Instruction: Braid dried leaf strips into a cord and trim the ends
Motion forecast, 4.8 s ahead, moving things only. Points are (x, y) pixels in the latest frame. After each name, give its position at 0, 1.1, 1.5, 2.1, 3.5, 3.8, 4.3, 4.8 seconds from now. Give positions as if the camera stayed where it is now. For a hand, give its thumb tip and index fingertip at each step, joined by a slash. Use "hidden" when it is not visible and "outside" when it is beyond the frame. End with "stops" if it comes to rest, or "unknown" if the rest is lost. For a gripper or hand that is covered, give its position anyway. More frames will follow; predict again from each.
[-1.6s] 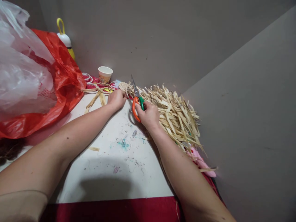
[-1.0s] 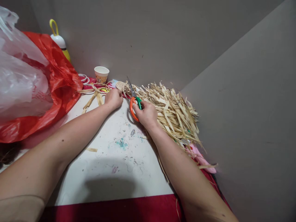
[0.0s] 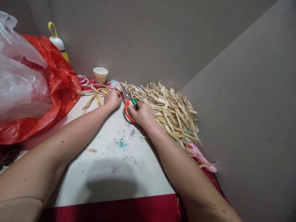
scissors with orange and green handles: (129, 101) (130, 101) (131, 99) (127, 102) (131, 97) (133, 95) (127, 103) (131, 96)

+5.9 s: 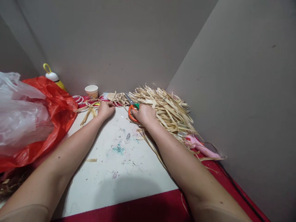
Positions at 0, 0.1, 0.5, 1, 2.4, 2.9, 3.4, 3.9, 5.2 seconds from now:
scissors with orange and green handles: (132, 106) (131, 106) (132, 106) (135, 106) (139, 109) stops
short braided cord piece: (114, 104) (114, 105) (114, 104) (98, 86) (103, 77) (124, 78) (118, 89) (117, 92) hidden
long braided cord with loose leaf ends: (90, 109) (90, 109) (90, 109) (90, 109) (90, 109) (90, 109) (90, 109) (90, 109) (108, 94)
left hand: (113, 109)/(115, 108) (113, 109)/(114, 108) (113, 109)/(114, 110) (103, 83)/(102, 83) (97, 71)/(97, 73) (120, 73)/(121, 73) (114, 89)/(116, 86) (113, 94)/(113, 96) (104, 107)/(102, 107)
right hand: (133, 110)/(139, 111) (133, 110)/(139, 111) (133, 109)/(139, 108) (134, 108)/(138, 109) (131, 102)/(132, 105) (124, 88)/(125, 80) (122, 91)/(120, 89) (121, 93)/(120, 94) (126, 91)/(126, 93)

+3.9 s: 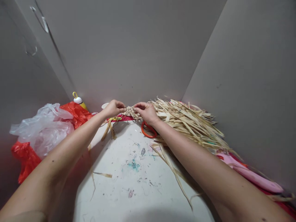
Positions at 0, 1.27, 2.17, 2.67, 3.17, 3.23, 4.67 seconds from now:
long braided cord with loose leaf ends: (110, 123) (122, 109) (118, 104) (116, 112) (125, 116) (126, 117) (126, 119)
left hand: (126, 111)/(126, 112) (119, 121)/(117, 122) (114, 106)/(111, 106) (117, 112)/(113, 113) (125, 117)/(123, 120) (125, 119)/(123, 122) (125, 121)/(126, 121)
right hand: (133, 109)/(133, 110) (139, 105)/(139, 108) (140, 106)/(141, 103) (127, 102)/(126, 105) (129, 111)/(133, 113) (131, 113)/(135, 115) (132, 119)/(131, 120)

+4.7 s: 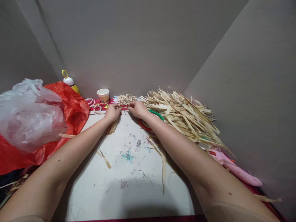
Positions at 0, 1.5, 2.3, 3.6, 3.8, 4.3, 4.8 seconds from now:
right hand: (128, 108)/(128, 109) (125, 109)/(124, 109) (131, 111)/(130, 111) (130, 119)/(126, 119) (129, 118)/(126, 119) (125, 112)/(122, 111) (127, 109)/(123, 108)

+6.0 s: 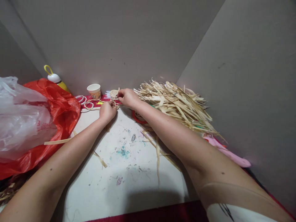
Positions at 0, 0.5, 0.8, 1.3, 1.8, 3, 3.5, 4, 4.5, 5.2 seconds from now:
right hand: (120, 99)/(118, 99) (120, 107)/(117, 107) (120, 109)/(115, 108) (120, 109)/(115, 108) (120, 108)/(117, 108) (121, 107)/(118, 108) stops

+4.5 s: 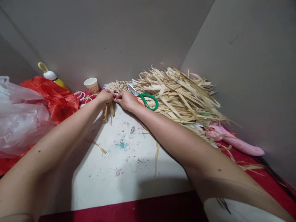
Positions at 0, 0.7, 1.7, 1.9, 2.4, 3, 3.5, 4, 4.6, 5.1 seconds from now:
long braided cord with loose leaf ends: (113, 99) (113, 100) (114, 101) (113, 101) (115, 101) (111, 104) (114, 105) (114, 104) (114, 107) (115, 106)
left hand: (114, 100)/(115, 97) (114, 102)/(116, 99) (110, 104)/(112, 105) (110, 104)/(111, 106) (111, 106)/(113, 106) (113, 103)/(110, 100) (112, 109)/(113, 105) (96, 102)/(100, 99) (116, 108)/(115, 106) (116, 107)/(114, 106)
right hand: (118, 100)/(116, 101) (118, 100)/(118, 102) (121, 102)/(120, 100) (121, 101)/(120, 100) (122, 99)/(120, 99) (111, 101)/(113, 107) (116, 106)/(118, 104) (118, 108)/(117, 107) (115, 108)/(114, 110) (116, 109)/(116, 109)

